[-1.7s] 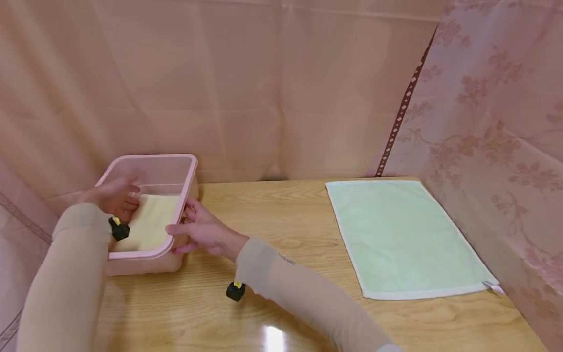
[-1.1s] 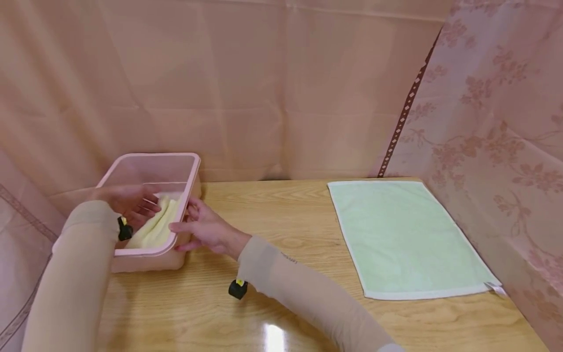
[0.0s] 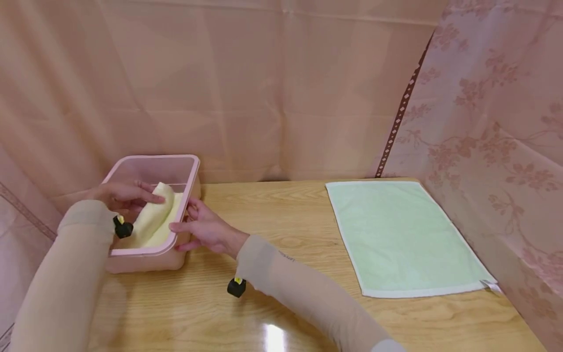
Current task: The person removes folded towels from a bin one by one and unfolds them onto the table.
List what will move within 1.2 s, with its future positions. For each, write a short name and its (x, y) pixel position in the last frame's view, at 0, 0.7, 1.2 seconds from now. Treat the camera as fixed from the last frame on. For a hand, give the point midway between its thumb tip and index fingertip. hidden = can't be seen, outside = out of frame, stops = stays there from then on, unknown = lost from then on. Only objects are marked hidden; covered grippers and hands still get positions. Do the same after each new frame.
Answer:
pale yellow towel: (157, 217) (154, 187) (187, 169)
left hand: (166, 201) (152, 159) (176, 139)
right hand: (175, 210) (186, 205) (214, 173)

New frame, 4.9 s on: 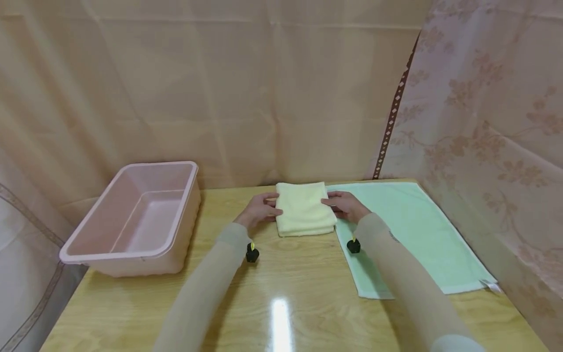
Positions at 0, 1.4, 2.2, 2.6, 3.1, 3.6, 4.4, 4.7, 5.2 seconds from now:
pale yellow towel: (304, 208) (304, 206) (304, 206) (304, 207) (306, 210) (292, 206) (277, 215) stops
left hand: (282, 204) (324, 219) (331, 214) (332, 210) (308, 187) (267, 177) (224, 222) (226, 231) (225, 234)

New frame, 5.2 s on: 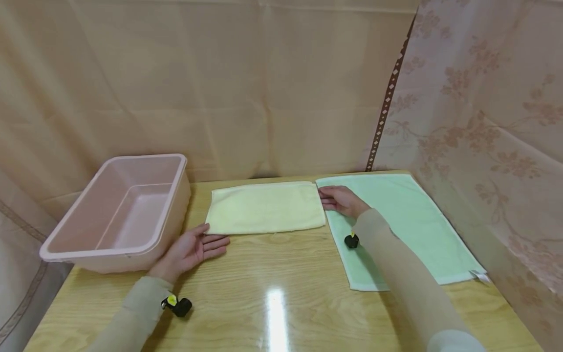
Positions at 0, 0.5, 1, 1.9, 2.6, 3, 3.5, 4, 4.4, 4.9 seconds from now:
left hand: (213, 225) (217, 225) (227, 219) (217, 189) (219, 187) (219, 184) (221, 182) (233, 194) (233, 206) (221, 243)
right hand: (319, 190) (319, 190) (319, 189) (312, 184) (308, 187) (308, 187) (309, 185) (310, 182) (314, 182) (326, 202)

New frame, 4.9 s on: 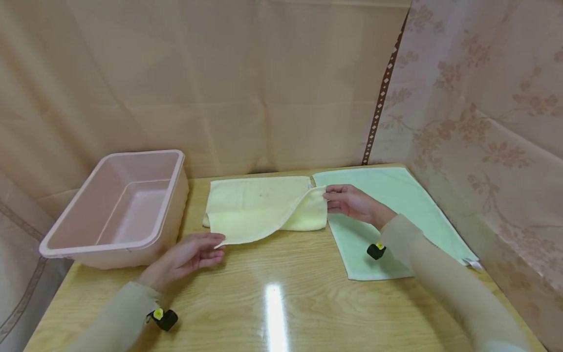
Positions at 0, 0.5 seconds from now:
pale yellow towel: (266, 207) (261, 224)
left hand: (222, 240) (205, 266)
right hand: (325, 197) (329, 235)

